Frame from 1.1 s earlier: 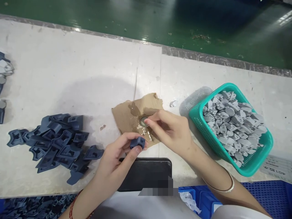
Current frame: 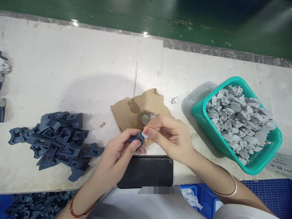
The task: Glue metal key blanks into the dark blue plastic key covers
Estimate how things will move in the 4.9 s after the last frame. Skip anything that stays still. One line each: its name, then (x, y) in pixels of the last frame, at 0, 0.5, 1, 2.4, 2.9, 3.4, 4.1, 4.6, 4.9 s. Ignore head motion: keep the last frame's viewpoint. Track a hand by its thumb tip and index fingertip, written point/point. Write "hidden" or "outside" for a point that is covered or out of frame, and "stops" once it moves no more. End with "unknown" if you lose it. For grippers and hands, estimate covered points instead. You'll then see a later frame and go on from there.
dark blue plastic key cover: (137, 139) (141, 148) (155, 172) hidden outside stops
small light grey key blank: (145, 134) (145, 133) (153, 149) hidden (12, 92) stops
dark blue plastic key cover: (76, 120) (76, 120) (76, 120) (76, 120) (68, 124) (67, 126) (134, 149) (136, 135) (137, 137)
small light grey key blank: hidden hidden hidden hidden hidden (208, 112) (165, 120) (154, 131) (156, 124)
left hand: (140, 139)/(145, 139) (141, 138)/(147, 137) (150, 148)/(153, 156) unknown
right hand: (143, 131)/(148, 138) (138, 166)/(137, 124) (148, 151)/(139, 136) (211, 107)/(205, 108) (209, 111)/(203, 111) (210, 110)/(205, 90) (162, 118)/(164, 119) (148, 134)/(143, 126) (156, 124)/(143, 116)

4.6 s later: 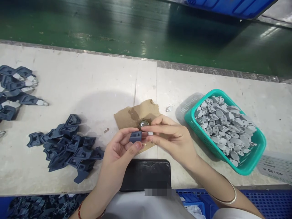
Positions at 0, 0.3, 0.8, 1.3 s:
dark blue plastic key cover: (136, 137) (136, 139) (135, 141) (130, 142)
small light grey key blank: (150, 133) (152, 128) (147, 124) (143, 127)
left hand: (142, 139)/(139, 132) (143, 142)/(141, 133) (138, 145)/(138, 139) (135, 145)/(139, 132)
right hand: (145, 137)/(142, 129) (152, 128)/(141, 121) (146, 127)/(143, 128) (145, 129)/(140, 129)

